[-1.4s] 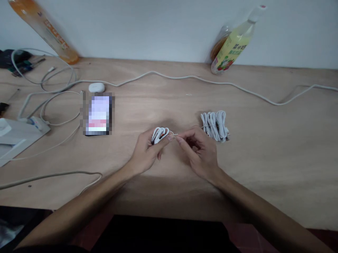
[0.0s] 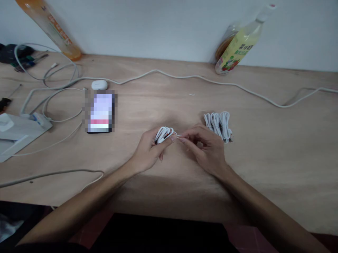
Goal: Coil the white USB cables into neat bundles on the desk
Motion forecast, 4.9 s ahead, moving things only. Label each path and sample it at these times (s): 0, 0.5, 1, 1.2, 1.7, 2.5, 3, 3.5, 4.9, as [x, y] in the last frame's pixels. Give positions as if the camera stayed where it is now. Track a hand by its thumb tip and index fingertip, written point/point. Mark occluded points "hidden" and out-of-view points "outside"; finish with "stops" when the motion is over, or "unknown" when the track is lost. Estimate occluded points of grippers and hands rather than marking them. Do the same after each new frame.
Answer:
left hand: [183, 137]/[172, 142] [184, 137]/[171, 142] [181, 135]/[168, 142] [182, 136]/[169, 143] [180, 133]/[175, 137] [178, 134]/[164, 146] stops
right hand: [180, 137]/[180, 141] [181, 137]/[178, 140] [181, 136]/[179, 138] [180, 138]/[179, 132] [183, 134]/[182, 137] [180, 138]/[178, 141] [180, 137]/[178, 140] stops

